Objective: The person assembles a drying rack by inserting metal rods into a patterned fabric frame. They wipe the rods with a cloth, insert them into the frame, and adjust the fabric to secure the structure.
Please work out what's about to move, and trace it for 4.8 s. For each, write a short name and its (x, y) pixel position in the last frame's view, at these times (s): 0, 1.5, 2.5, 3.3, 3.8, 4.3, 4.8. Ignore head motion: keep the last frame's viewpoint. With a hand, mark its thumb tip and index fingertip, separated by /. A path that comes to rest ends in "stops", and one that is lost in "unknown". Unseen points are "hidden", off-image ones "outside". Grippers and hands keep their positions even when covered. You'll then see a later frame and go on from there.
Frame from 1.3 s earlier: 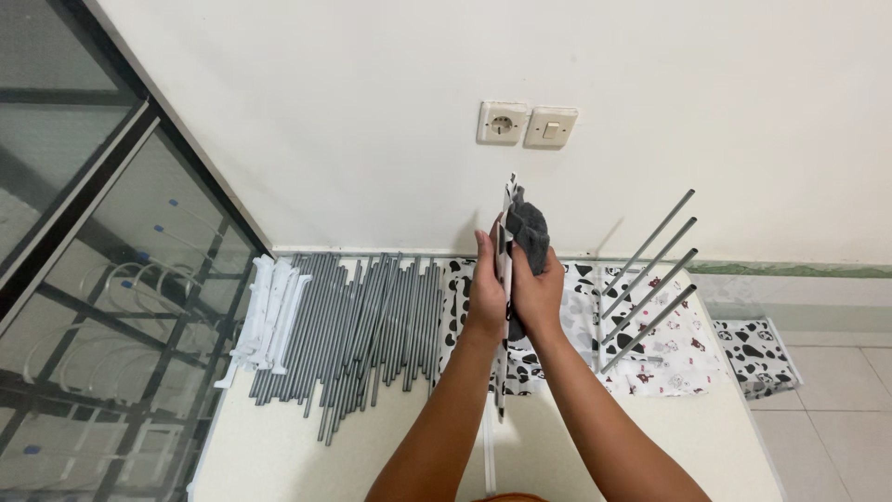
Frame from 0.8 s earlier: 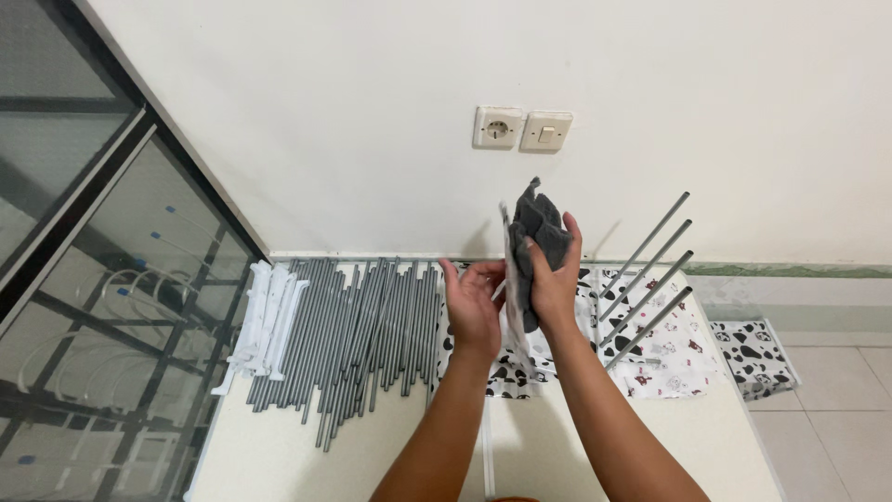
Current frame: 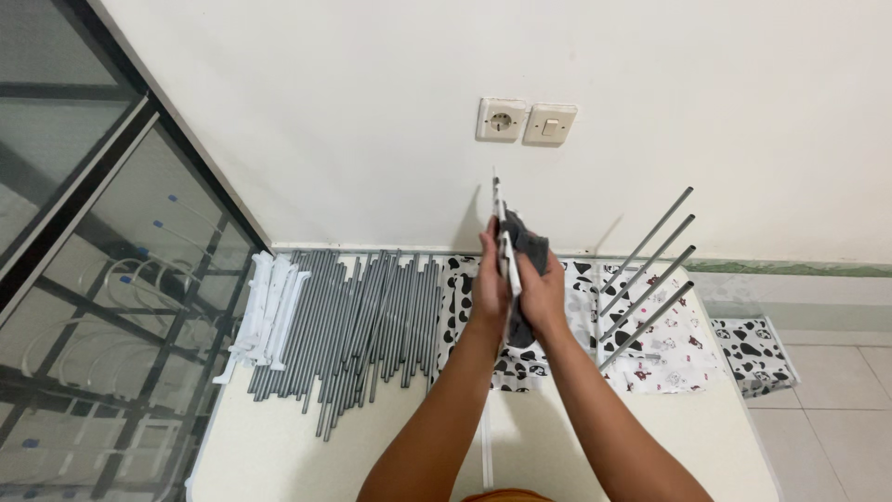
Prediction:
cow-print fabric shelf sheet: (507, 265) (478, 277) (469, 280) (509, 247) (507, 247) (503, 227) (506, 239)
dark grey wiping cloth: (525, 258) (512, 256) (583, 293) (544, 243) (539, 266) (529, 276) (540, 265)
left hand: (480, 245)/(499, 230) (468, 226)/(467, 226) (455, 246)/(459, 247) (516, 255)/(522, 255) (513, 250)/(519, 264) (505, 241)/(520, 256) (512, 250)/(525, 263)
right hand: (518, 252)/(514, 243) (492, 269)/(504, 241) (577, 271)/(584, 268) (527, 241)/(536, 238) (525, 265)/(534, 259) (518, 274)/(523, 264) (527, 265)/(533, 259)

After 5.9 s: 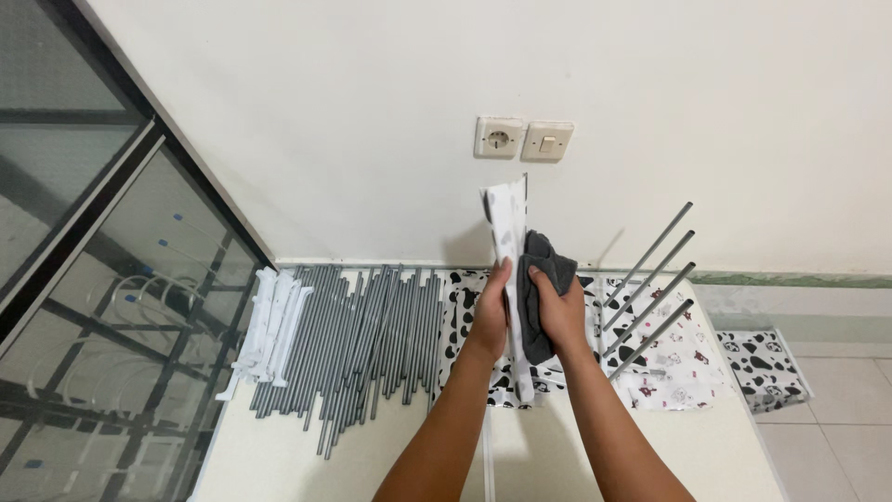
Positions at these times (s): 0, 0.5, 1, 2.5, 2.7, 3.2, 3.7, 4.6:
cow-print fabric shelf sheet: (513, 272) (510, 299) (526, 296) (514, 288) (505, 289) (509, 283) (512, 268) (503, 260)
dark grey wiping cloth: (544, 276) (543, 281) hidden (534, 287) (528, 294) (530, 299) (530, 302) (531, 267)
left hand: (499, 260)/(524, 255) (507, 263)/(534, 276) (474, 250)/(520, 268) (512, 257)/(527, 281) (502, 252)/(526, 276) (498, 256)/(527, 274) (495, 252)/(519, 273) (493, 260)/(527, 259)
right hand: (535, 269)/(535, 265) (532, 281)/(530, 276) (531, 292)/(533, 283) (524, 281)/(529, 281) (518, 287)/(517, 293) (519, 287)/(517, 293) (522, 283)/(520, 285) (524, 254)/(533, 253)

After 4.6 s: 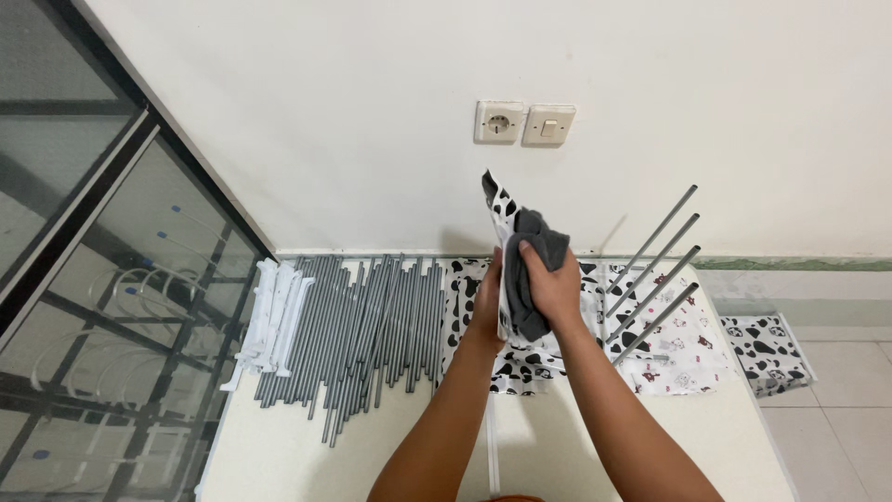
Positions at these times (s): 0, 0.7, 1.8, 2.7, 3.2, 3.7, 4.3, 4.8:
cow-print fabric shelf sheet: (505, 251) (496, 305) (554, 309) (494, 309) (498, 295) (491, 289) (490, 271) (502, 307)
dark grey wiping cloth: (532, 258) (519, 257) (535, 228) (513, 249) (535, 256) (515, 234) (511, 258) (535, 345)
left hand: (494, 251)/(528, 250) (483, 251)/(515, 251) (511, 260)/(523, 249) (499, 252)/(520, 246) (484, 251)/(514, 243) (487, 252)/(510, 238) (475, 253)/(505, 248) (471, 272)/(499, 279)
right hand: (526, 245)/(534, 244) (507, 253)/(524, 232) (530, 268)/(540, 258) (488, 267)/(504, 252) (516, 270)/(537, 256) (498, 244)/(509, 231) (492, 272)/(503, 259) (518, 358)/(550, 326)

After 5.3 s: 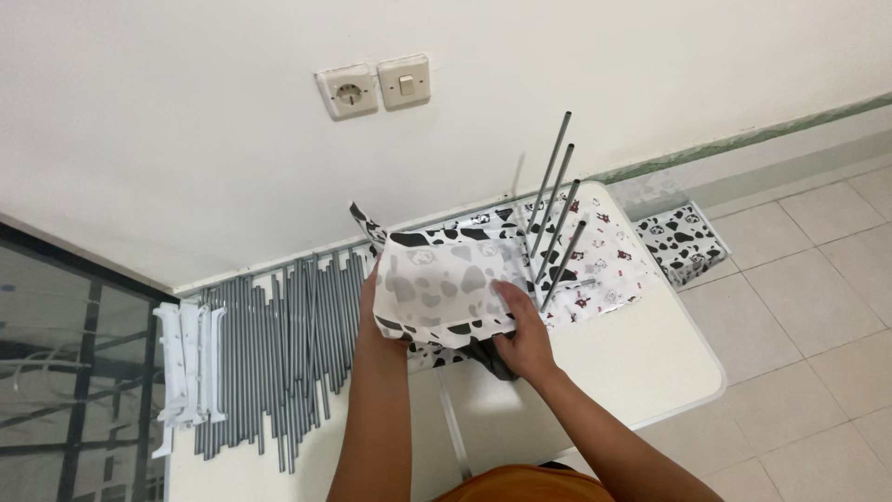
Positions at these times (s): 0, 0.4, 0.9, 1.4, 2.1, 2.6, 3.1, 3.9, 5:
cow-print fabric shelf sheet: (443, 286) (422, 235) (435, 132) (410, 226) (395, 268) (380, 271) (351, 278) (330, 281) (330, 269)
rack frame with four metal rods: (553, 223) (553, 223) (553, 223) (544, 229) (518, 189) (568, 144) (538, 210) (515, 200) (514, 208)
left hand: (381, 254)/(406, 246) (420, 235)/(416, 208) (493, 217)/(470, 199) (440, 242)/(434, 236) (393, 267)/(384, 246) (382, 262)/(378, 247) (363, 257)/(362, 253) (358, 247)/(356, 244) (378, 254)/(371, 246)
right hand: (498, 330)/(496, 284) (550, 279)/(540, 258) (630, 148)/(598, 147) (538, 276)/(540, 292) (544, 268)/(542, 279) (645, 228)/(634, 235) (651, 215)/(645, 229) (620, 200)/(617, 216) (618, 203)/(611, 216)

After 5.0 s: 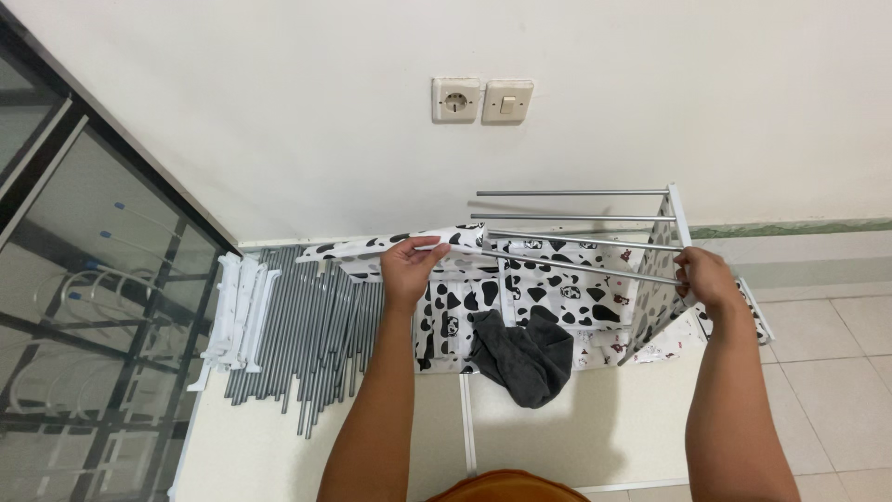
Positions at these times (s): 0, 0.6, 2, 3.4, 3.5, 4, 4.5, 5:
cow-print fabric shelf sheet: (397, 251) (407, 288) (423, 286) (436, 293) (435, 293) (433, 297) (423, 285) (414, 285)
rack frame with four metal rods: (585, 234) (575, 267) (576, 268) (558, 266) stops
left hand: (445, 248)/(439, 239) (423, 250)/(417, 249) (439, 250)/(433, 247) (450, 234)/(452, 231) (449, 232)/(452, 226) (451, 230)/(452, 222) (434, 219)/(437, 218) (424, 217)/(426, 218)
right hand: (688, 254)/(676, 265) (677, 279)/(668, 282) (680, 281)/(666, 286) (666, 287)/(657, 295) (665, 284)/(650, 289) (608, 198)/(628, 186) (470, 213)/(469, 210) (472, 208)/(471, 207)

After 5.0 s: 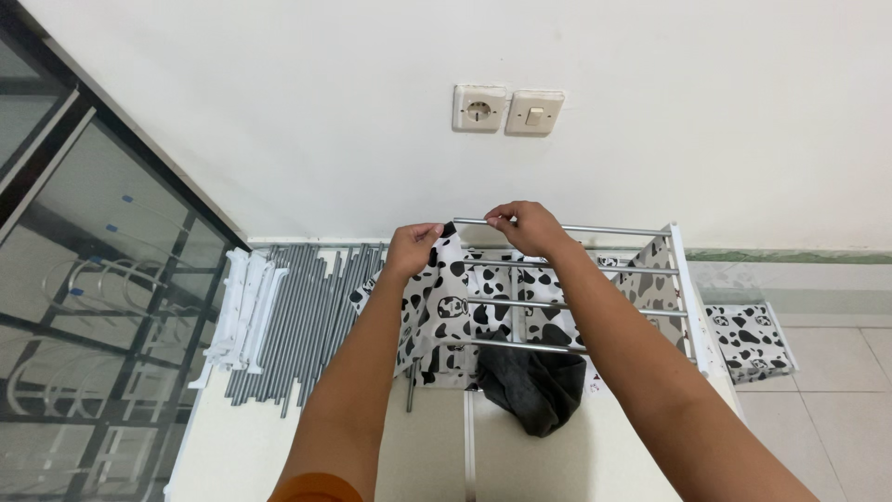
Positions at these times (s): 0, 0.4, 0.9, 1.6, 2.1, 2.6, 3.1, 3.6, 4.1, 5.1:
cow-print fabric shelf sheet: (425, 296) (419, 294) (402, 261) (417, 231) (429, 206) (444, 211) (435, 258) (430, 276) (428, 296) (450, 268)
rack frame with four metal rods: (578, 289) (578, 289) (588, 292) (597, 284) (602, 280) (600, 279) (590, 285) (592, 288) (585, 293) (614, 291)
left hand: (441, 227)/(442, 228) (448, 223)/(447, 221) (485, 224)/(480, 209) (435, 290)/(426, 292) (471, 265)/(452, 256) (483, 281)/(460, 271) (466, 300)/(444, 298) (477, 314)/(464, 309) (510, 337)/(480, 343) (561, 231)/(552, 238)
right hand: (491, 222)/(490, 221) (491, 225)/(489, 223) (480, 218)/(489, 224) (511, 200)/(511, 198) (530, 190)/(541, 193) (534, 203)/(544, 196) (607, 231)/(638, 205) (686, 299)/(690, 277) (662, 299)/(665, 276) (697, 297)/(700, 279)

